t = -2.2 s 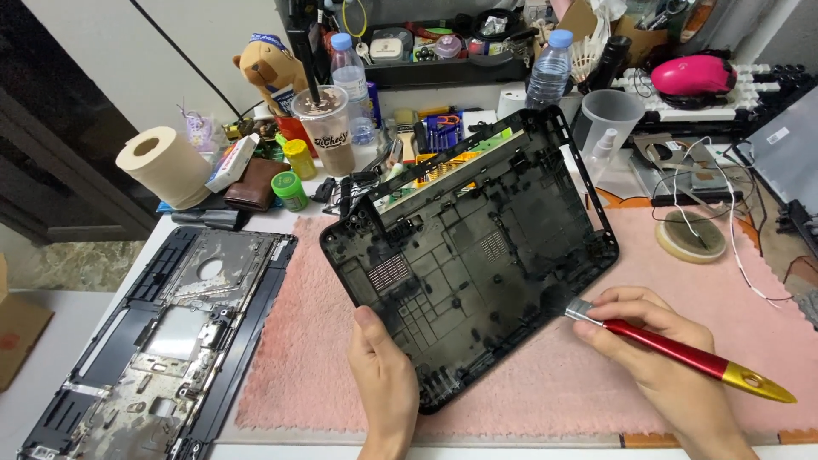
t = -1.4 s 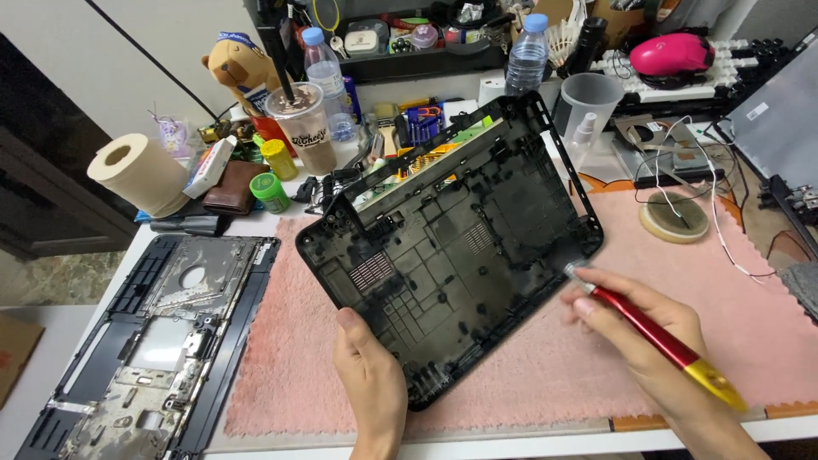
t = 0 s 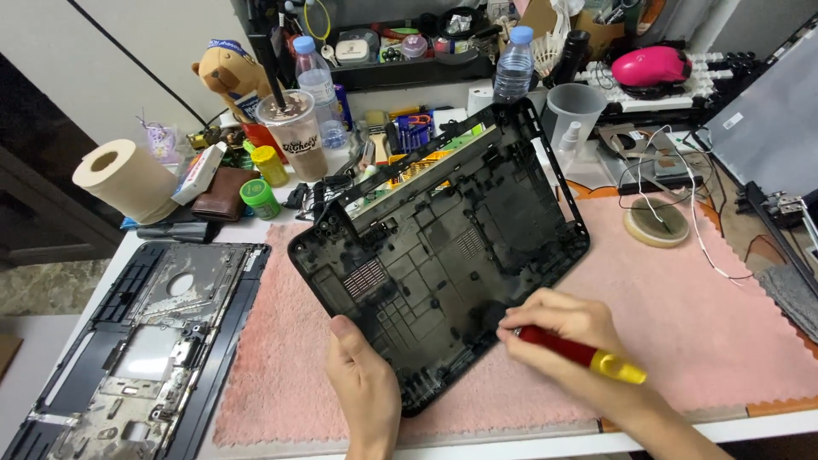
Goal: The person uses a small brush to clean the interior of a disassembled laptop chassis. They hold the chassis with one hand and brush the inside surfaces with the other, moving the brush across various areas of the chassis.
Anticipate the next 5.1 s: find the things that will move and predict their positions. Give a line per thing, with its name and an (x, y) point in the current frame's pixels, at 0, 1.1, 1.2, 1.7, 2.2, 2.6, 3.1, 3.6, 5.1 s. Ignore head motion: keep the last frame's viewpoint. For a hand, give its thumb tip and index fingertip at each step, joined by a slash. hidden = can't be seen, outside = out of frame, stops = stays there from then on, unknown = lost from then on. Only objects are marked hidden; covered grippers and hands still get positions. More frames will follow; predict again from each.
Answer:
brush with red and gold handle: (562, 345) (565, 326) (559, 340) (576, 282) (584, 314) (559, 341) (522, 362) (484, 361) (502, 347)
left hand: (338, 324)/(361, 362) (338, 322)/(361, 367) (337, 320)/(360, 362) (334, 321)/(361, 360) (334, 324)/(358, 363) (336, 331)/(368, 359) (339, 329)/(375, 344) (337, 329)/(375, 340) (340, 333)/(370, 369)
right hand: (502, 342)/(495, 330) (511, 330)/(505, 323) (504, 339)/(499, 335) (512, 305)/(516, 307) (518, 310)/(520, 313) (508, 342)/(498, 344) (522, 356)/(503, 343) (506, 341)/(492, 346) (503, 334)/(510, 350)

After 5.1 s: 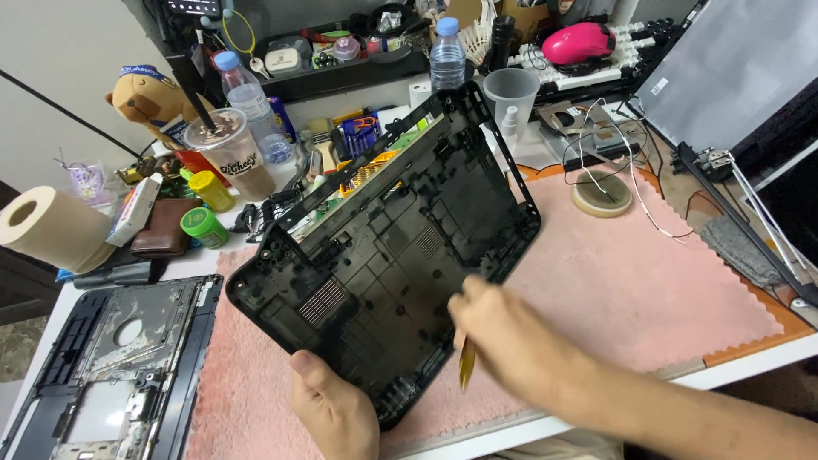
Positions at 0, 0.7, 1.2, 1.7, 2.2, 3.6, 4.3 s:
brush with red and gold handle: (467, 342) (594, 281) (577, 274) (446, 273) (402, 323) (529, 254) (464, 283)
left hand: (296, 359)/(336, 389) (287, 358)/(336, 345) (283, 372)/(314, 354) (289, 364)/(320, 356) (293, 355)/(339, 366) (284, 349)/(317, 321) (302, 352)/(333, 384)
right hand: (466, 330)/(475, 344) (518, 290)/(514, 257) (507, 291)/(505, 279) (449, 302)/(436, 272) (448, 313)/(453, 320) (496, 296)/(484, 277) (449, 314)/(453, 304)

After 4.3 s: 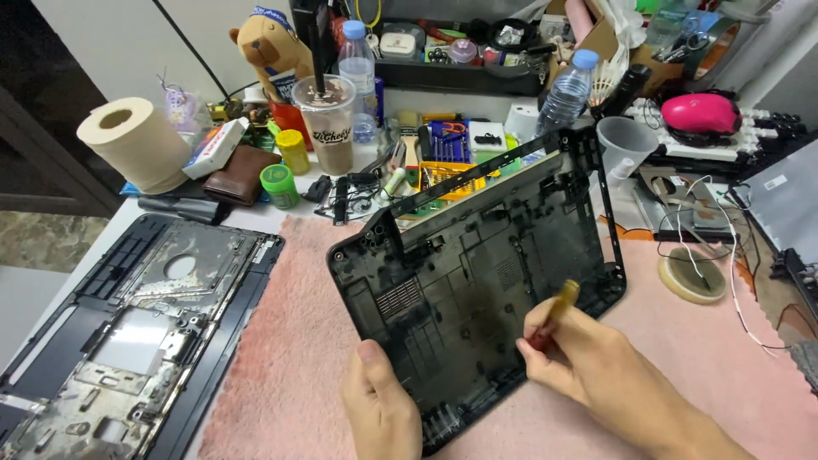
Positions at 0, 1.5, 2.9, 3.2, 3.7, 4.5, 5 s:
brush with red and gold handle: (547, 327) (627, 279) (529, 276) (531, 279) (531, 295) (566, 292) (566, 293)
left hand: (364, 346)/(382, 388) (358, 351)/(396, 357) (360, 353)/(387, 395) (361, 353)/(391, 393) (363, 357)/(390, 397) (367, 356)/(384, 402) (365, 362)/(405, 365)
right hand: (522, 354)/(527, 345) (575, 311)/(584, 306) (521, 304)/(546, 300) (521, 306)/(533, 309) (517, 317)/(532, 316) (542, 310)/(560, 327) (542, 310)/(552, 333)

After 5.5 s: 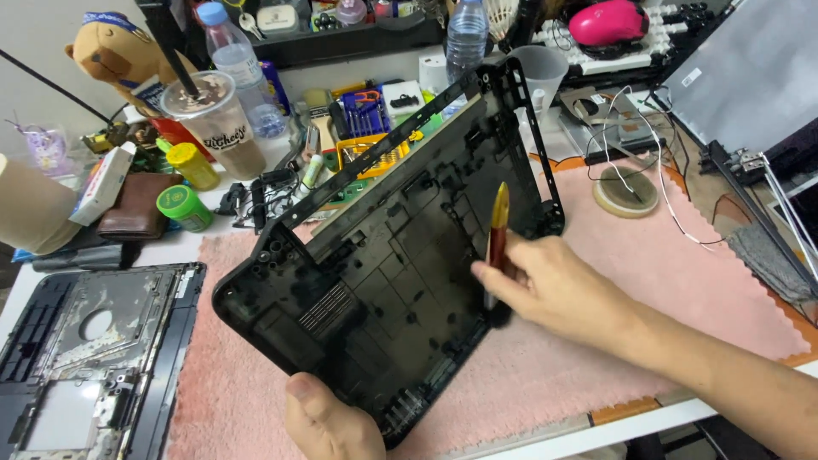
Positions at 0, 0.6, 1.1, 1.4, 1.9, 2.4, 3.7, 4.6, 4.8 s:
black laptop bottom chassis: (396, 253) (393, 251) (376, 244) (370, 252) (366, 252) (354, 257) (362, 257) (411, 266) (406, 264)
brush with red and gold handle: (496, 249) (481, 267) (613, 232) (618, 261) (434, 293) (413, 355) (451, 328) (572, 267) (547, 292)
left hand: (294, 381)/(343, 361) (292, 380)/(346, 371) (236, 358)/(287, 365) (194, 330)/(250, 304) (202, 337)/(256, 326) (197, 342)/(236, 362) (201, 342)/(252, 303) (271, 363)/(304, 402) (270, 364)/(308, 393)
right hand: (477, 272)/(501, 292) (464, 288)/(486, 312) (580, 275)/(558, 270) (586, 305)/(587, 294) (419, 340)/(427, 334) (449, 343)/(445, 361) (437, 355)/(438, 357) (523, 296)/(528, 287) (502, 319)/(502, 312)

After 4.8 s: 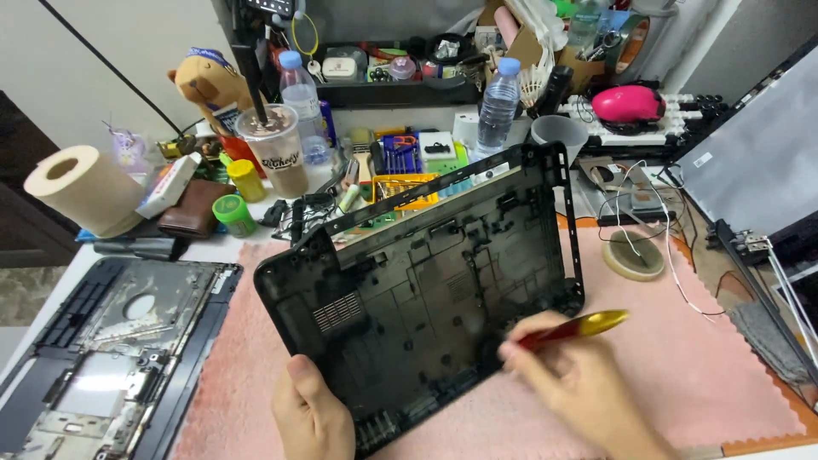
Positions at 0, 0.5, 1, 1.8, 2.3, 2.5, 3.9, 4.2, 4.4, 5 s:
black laptop bottom chassis: (426, 291) (420, 294) (417, 294) (409, 287) (404, 282) (399, 283) hidden hidden (409, 298) (409, 300)
brush with red and gold handle: (552, 335) (558, 375) (560, 397) (674, 361) (625, 342) (605, 348) (629, 410) (591, 402) (580, 400) (610, 410)
left hand: (295, 362)/(320, 397) (289, 351)/(315, 394) (288, 351)/(329, 351) (283, 359)/(317, 364) (282, 356)/(309, 348) (285, 353)/(313, 355) unknown
right hand: (508, 354)/(509, 348) (509, 373)/(512, 374) (510, 382)/(494, 358) (589, 333)/(597, 319) (555, 340)/(555, 321) (536, 334)/(542, 320) (572, 380)/(585, 388) (567, 406)/(579, 410) (569, 413)/(580, 417) (582, 396)/(586, 397)

